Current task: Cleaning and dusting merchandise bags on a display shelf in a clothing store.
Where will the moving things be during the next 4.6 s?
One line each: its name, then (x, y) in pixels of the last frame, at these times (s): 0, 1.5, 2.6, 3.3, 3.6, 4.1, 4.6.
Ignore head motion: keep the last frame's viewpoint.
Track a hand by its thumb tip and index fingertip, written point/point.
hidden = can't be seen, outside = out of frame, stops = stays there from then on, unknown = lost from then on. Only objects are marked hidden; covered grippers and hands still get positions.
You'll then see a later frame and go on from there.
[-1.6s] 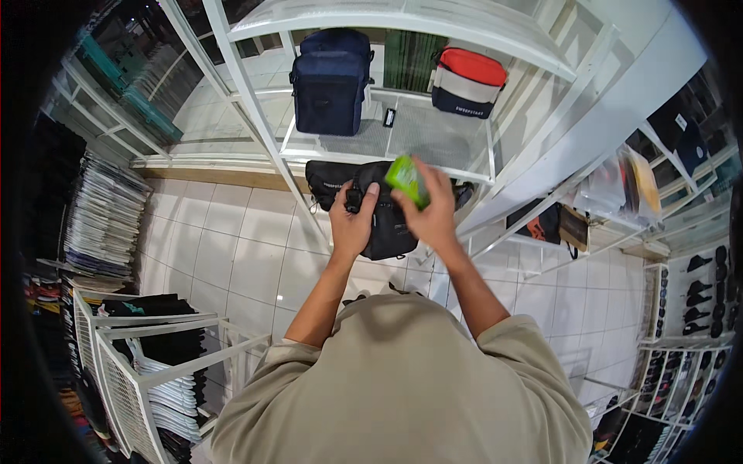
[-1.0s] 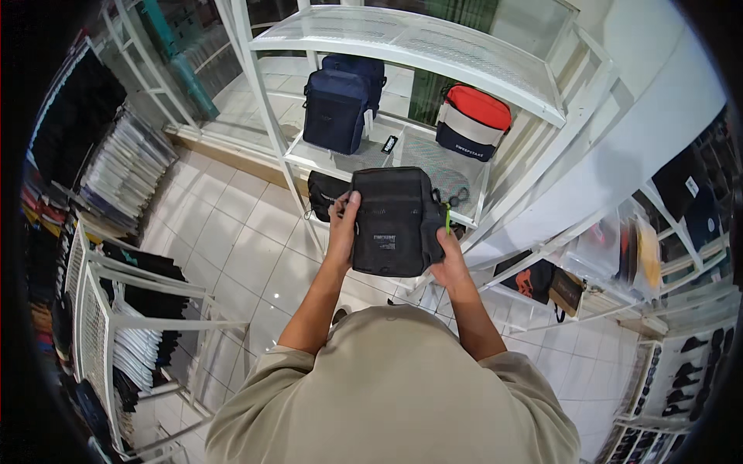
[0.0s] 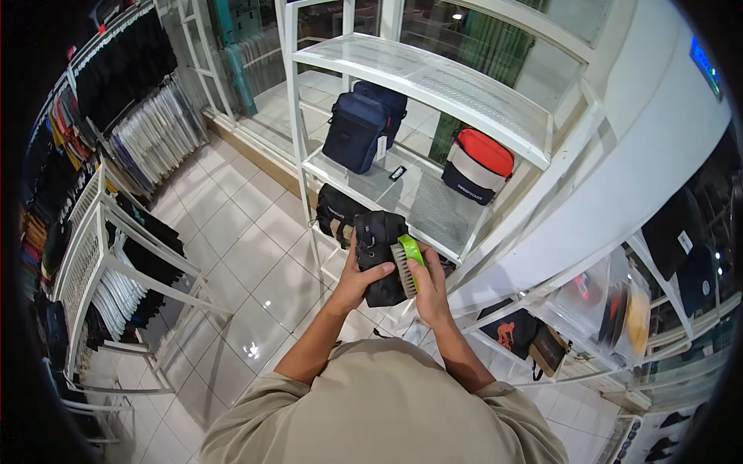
small black shoulder bag: (381, 256) (335, 248) (351, 265) (353, 266) (355, 267) (346, 254) (354, 258)
green cleaning brush: (407, 263) (381, 279) (376, 257) (369, 236) (373, 239) (369, 279) (400, 251)
left hand: (391, 270)/(372, 229) (303, 244)/(324, 231) (324, 248)/(343, 242) (333, 246)/(350, 244) (331, 244)/(349, 241) (318, 242)/(337, 233) (326, 245)/(343, 238)
right hand: (409, 261)/(409, 244) (384, 285)/(388, 252) (375, 268)/(381, 233) (361, 268)/(364, 233) (362, 272)/(364, 237) (370, 294)/(375, 261) (390, 268)/(398, 240)

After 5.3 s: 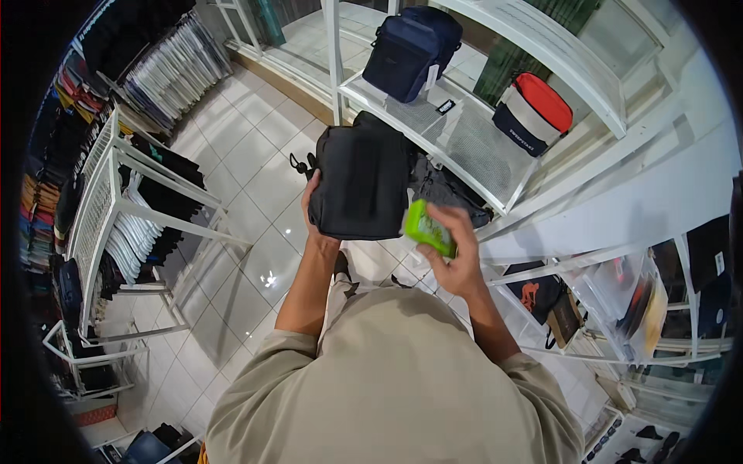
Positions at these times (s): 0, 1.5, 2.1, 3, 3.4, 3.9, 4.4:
small black shoulder bag: (361, 183) (449, 124) (480, 132) (511, 144) (509, 144) (516, 148) (519, 145)
green cleaning brush: (428, 229) (484, 146) (525, 142) (542, 169) (526, 175) (503, 173) (507, 177)
left hand: (315, 175)/(335, 163) (442, 172)/(446, 112) (475, 122)/(467, 96) (505, 136)/(501, 116) (498, 143)/(496, 118) (487, 151)/(493, 127) (486, 151)/(491, 124)
right hand: (410, 253)/(416, 216) (456, 161)/(493, 150) (500, 154)/(532, 143) (528, 162)/(556, 175) (518, 173)/(548, 185) (494, 171)/(516, 178) (500, 175)/(518, 181)

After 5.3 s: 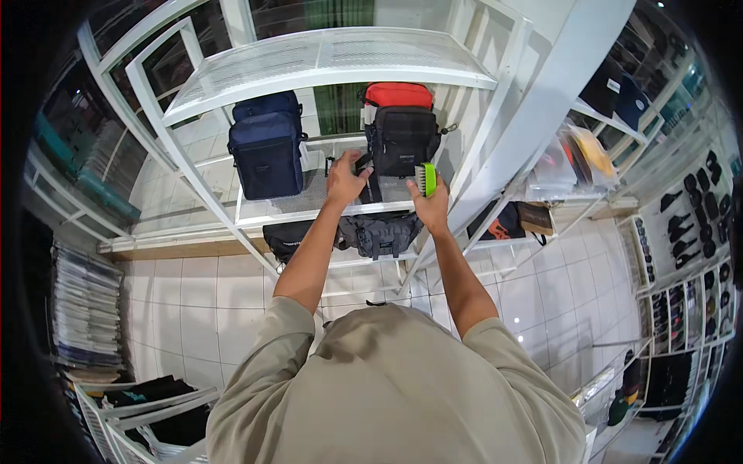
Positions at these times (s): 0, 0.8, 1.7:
green cleaning brush: (426, 180) (337, 188) (272, 247)
left hand: (370, 172)/(357, 156) (300, 252)/(285, 247) (196, 393)/(187, 393)
right hand: (407, 185)/(422, 174) (339, 202)/(342, 171) (204, 378)/(191, 373)

